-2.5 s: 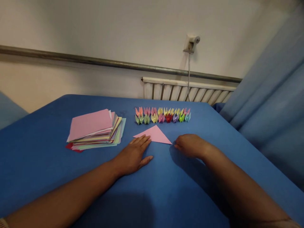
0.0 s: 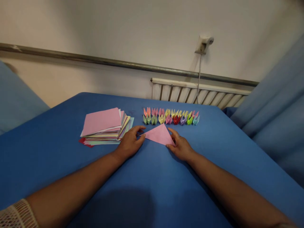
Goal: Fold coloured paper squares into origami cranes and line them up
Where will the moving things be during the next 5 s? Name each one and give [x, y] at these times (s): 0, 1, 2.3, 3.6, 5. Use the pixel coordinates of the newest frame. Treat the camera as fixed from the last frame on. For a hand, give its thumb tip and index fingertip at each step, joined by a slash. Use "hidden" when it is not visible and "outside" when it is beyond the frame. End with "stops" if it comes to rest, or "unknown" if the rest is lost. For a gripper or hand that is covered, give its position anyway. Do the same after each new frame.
pink origami paper square: [160, 135] [156, 132] [162, 143] [161, 140] [160, 139]
left hand: [145, 135]/[146, 129] [153, 136]/[153, 134] [149, 150]/[158, 142] [153, 149]/[161, 138] [156, 141]/[158, 133]
right hand: [168, 146]/[168, 129] [167, 139]/[172, 124] [171, 144]/[167, 139] [168, 144]/[171, 131] [163, 142]/[167, 136]

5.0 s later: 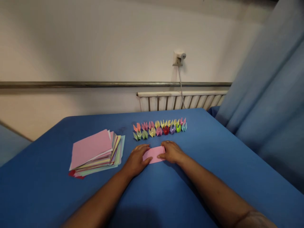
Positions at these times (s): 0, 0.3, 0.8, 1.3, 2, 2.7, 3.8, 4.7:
pink origami paper square: [154, 155] [153, 147] [153, 146] [152, 148] stops
left hand: [151, 158]/[151, 149] [149, 149]/[142, 137] [147, 146]/[147, 145] [146, 144]/[147, 146] [146, 144]/[146, 146] [146, 144]/[146, 145] [157, 163]/[156, 148] [163, 173]/[157, 152]
right hand: [158, 157]/[161, 149] [158, 146]/[162, 145] [160, 143]/[158, 143] [160, 143]/[159, 144] [163, 141]/[164, 146] [163, 141]/[167, 148] [153, 166]/[148, 157] [163, 163]/[158, 156]

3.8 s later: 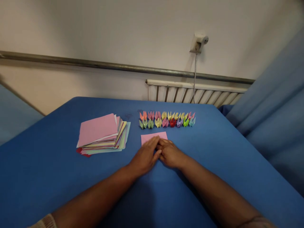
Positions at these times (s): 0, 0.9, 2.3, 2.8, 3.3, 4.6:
pink origami paper square: [153, 138] [154, 138] [157, 144] [161, 150] [159, 148] [157, 141]
left hand: [160, 152]/[160, 138] [165, 163]/[160, 142] [152, 147]/[156, 144] [153, 148]/[160, 140] [150, 151]/[155, 149] [158, 164]/[160, 145]
right hand: [155, 155]/[151, 145] [165, 154]/[161, 146] [164, 143]/[164, 146] [166, 142]/[165, 131] [168, 142]/[162, 138] [164, 142]/[166, 136]

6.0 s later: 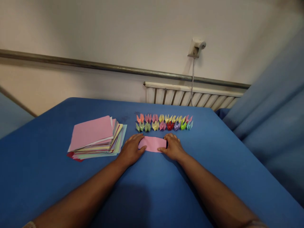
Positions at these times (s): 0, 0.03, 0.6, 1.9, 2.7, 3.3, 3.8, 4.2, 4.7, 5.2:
pink origami paper square: [153, 144] [153, 144] [154, 141] [156, 143] [154, 143] [155, 139] [154, 138] [154, 138] [154, 136] [155, 142]
left hand: [145, 146]/[145, 136] [145, 146]/[145, 136] [149, 141]/[149, 137] [149, 141]/[151, 144] [145, 137]/[148, 141] [149, 140]/[148, 145] [149, 140]/[148, 139] [146, 137]/[144, 138] [147, 139]/[144, 140] [153, 146]/[150, 146]
right hand: [159, 149]/[163, 141] [159, 149]/[162, 141] [162, 143]/[166, 127] [170, 133]/[170, 143] [161, 140]/[163, 147] [165, 136]/[165, 146] [163, 138]/[163, 142] [163, 138]/[166, 144] [164, 138]/[164, 140] [159, 141]/[159, 145]

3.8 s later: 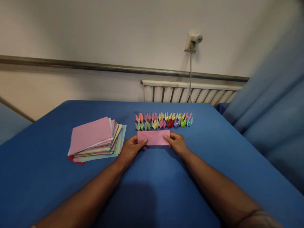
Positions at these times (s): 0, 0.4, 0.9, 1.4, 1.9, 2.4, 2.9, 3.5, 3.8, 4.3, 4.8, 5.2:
pink origami paper square: [154, 137] [154, 137] [154, 135] [155, 141] [154, 137] [155, 140] [152, 144] [157, 144] [156, 145] [156, 144] [158, 142] [158, 148]
left hand: [149, 140]/[148, 139] [146, 137]/[144, 137] [147, 138]/[144, 139] [153, 145]/[151, 145] [151, 144]/[150, 140] [153, 146]/[152, 142] [156, 150]/[156, 142] [156, 150]/[155, 147] [156, 149]/[156, 142] [155, 145]/[152, 145] [154, 146]/[152, 146] [154, 146]/[151, 141]
right hand: [163, 136]/[163, 140] [163, 137]/[166, 142] [164, 136]/[164, 139] [160, 140]/[160, 143] [161, 139]/[161, 140] [160, 142]/[160, 144] [156, 149]/[157, 148] [156, 150]/[157, 147] [155, 151]/[154, 151] [154, 157]/[150, 148] [157, 147]/[155, 143] [158, 144]/[161, 147]

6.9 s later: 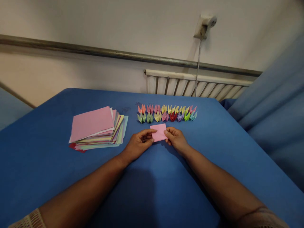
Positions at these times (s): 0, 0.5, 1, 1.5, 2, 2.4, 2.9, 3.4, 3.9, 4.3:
pink origami paper square: [159, 132] [159, 132] [160, 131] [159, 132] [159, 133] [157, 133] [153, 129] [150, 129] [154, 131] [154, 132]
left hand: [156, 140]/[157, 132] [155, 138]/[156, 131] [156, 141]/[156, 129] [156, 138]/[156, 128] [155, 138]/[155, 128] [155, 142]/[156, 138] [154, 136]/[154, 133] [151, 131]/[148, 133] [154, 135]/[153, 136] [153, 133]/[150, 134]
right hand: [164, 131]/[164, 134] [164, 131]/[164, 133] [164, 131]/[161, 130] [162, 133]/[160, 130] [162, 132]/[160, 130] [164, 133]/[164, 121] [160, 142]/[157, 132] [159, 141]/[158, 130] [161, 136]/[162, 137] [160, 137]/[162, 139]

